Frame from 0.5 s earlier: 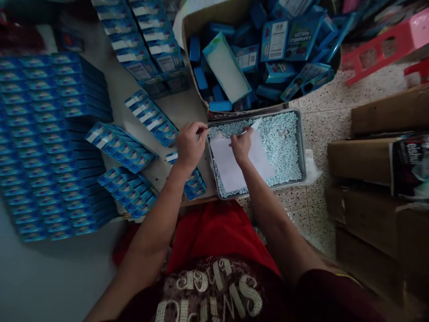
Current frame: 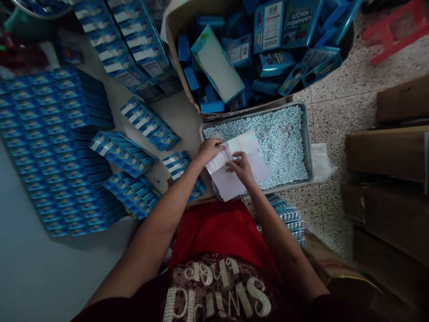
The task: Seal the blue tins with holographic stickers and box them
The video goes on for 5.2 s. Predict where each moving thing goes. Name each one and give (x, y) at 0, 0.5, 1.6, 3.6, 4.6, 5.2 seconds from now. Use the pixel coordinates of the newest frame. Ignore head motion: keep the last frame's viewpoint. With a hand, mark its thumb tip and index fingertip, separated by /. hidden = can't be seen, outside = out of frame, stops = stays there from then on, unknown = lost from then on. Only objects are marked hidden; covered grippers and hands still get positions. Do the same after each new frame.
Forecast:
white-backed sticker sheet: (237, 165) (232, 173) (233, 158) stops
holographic sticker strip: hidden hidden (223, 176) (191, 186) stops
left hand: (224, 147)/(224, 147) (225, 150)/(227, 150) (211, 165)/(216, 166) (184, 193)/(187, 195) (189, 197)/(190, 200) (194, 194)/(194, 193)
right hand: (230, 160)/(235, 158) (230, 150)/(226, 145) (224, 185)/(229, 185) (193, 182)/(204, 182) (197, 190)/(204, 184) (196, 191)/(209, 183)

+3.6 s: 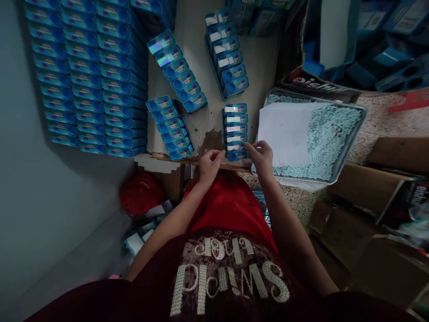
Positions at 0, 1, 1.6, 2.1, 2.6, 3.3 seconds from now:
white-backed sticker sheet: (285, 134) (285, 134) (285, 134) (285, 134) (277, 138) (274, 150)
left hand: (226, 152)/(224, 155) (227, 158)/(224, 162) (231, 157)/(226, 158) (215, 139)/(216, 140) (280, 103)/(283, 100) (280, 126)/(278, 126)
right hand: (245, 143)/(250, 148) (239, 154)/(248, 151) (237, 154)/(249, 152) (246, 149)/(248, 143) (291, 117)/(291, 109) (281, 143)/(277, 140)

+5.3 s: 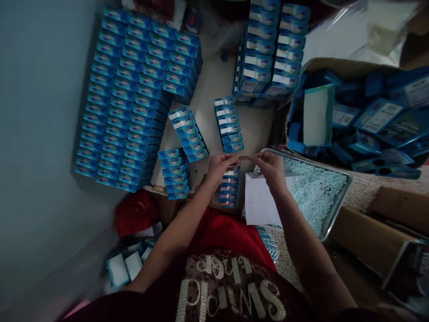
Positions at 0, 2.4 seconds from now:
holographic sticker strip: (245, 157) (229, 139)
left hand: (241, 155)/(236, 158) (231, 151)/(226, 156)

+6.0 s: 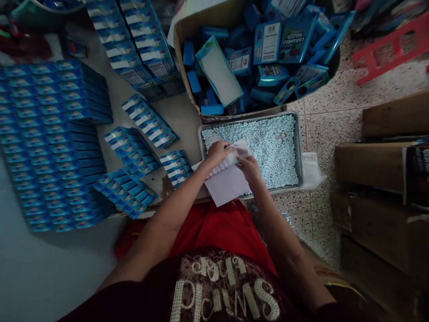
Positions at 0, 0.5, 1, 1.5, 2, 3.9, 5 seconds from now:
white-backed sticker sheet: (226, 174) (229, 177) (226, 179) (226, 181) (226, 181) (207, 169) (207, 169)
left hand: (233, 149)/(232, 150) (237, 150)/(234, 155) (236, 150)/(234, 155) (236, 154)/(236, 156) (238, 154)/(237, 156) (120, 153)/(123, 154) (117, 151)/(118, 150)

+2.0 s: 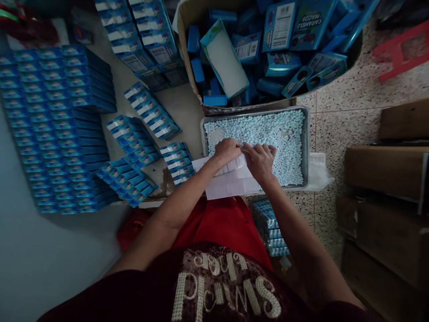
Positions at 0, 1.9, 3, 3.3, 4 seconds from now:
white-backed sticker sheet: (227, 176) (207, 163) stops
holographic sticker strip: hidden (135, 139) (136, 137) (124, 139) (133, 138)
left hand: (240, 149)/(240, 152) (123, 142)/(126, 144) (120, 140)/(121, 139) (117, 150)/(133, 155) (129, 152)/(130, 155)
right hand: (246, 152)/(244, 144) (138, 133)/(145, 135) (140, 128)/(149, 127) (118, 130)/(136, 129) (140, 142)/(144, 137)

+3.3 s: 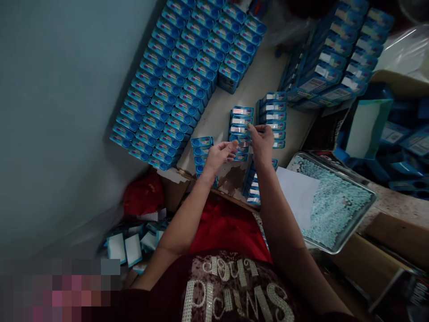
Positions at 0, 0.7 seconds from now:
left hand: (238, 140)/(236, 147) (225, 138)/(222, 140)
right hand: (249, 123)/(254, 129) (242, 137)/(250, 136)

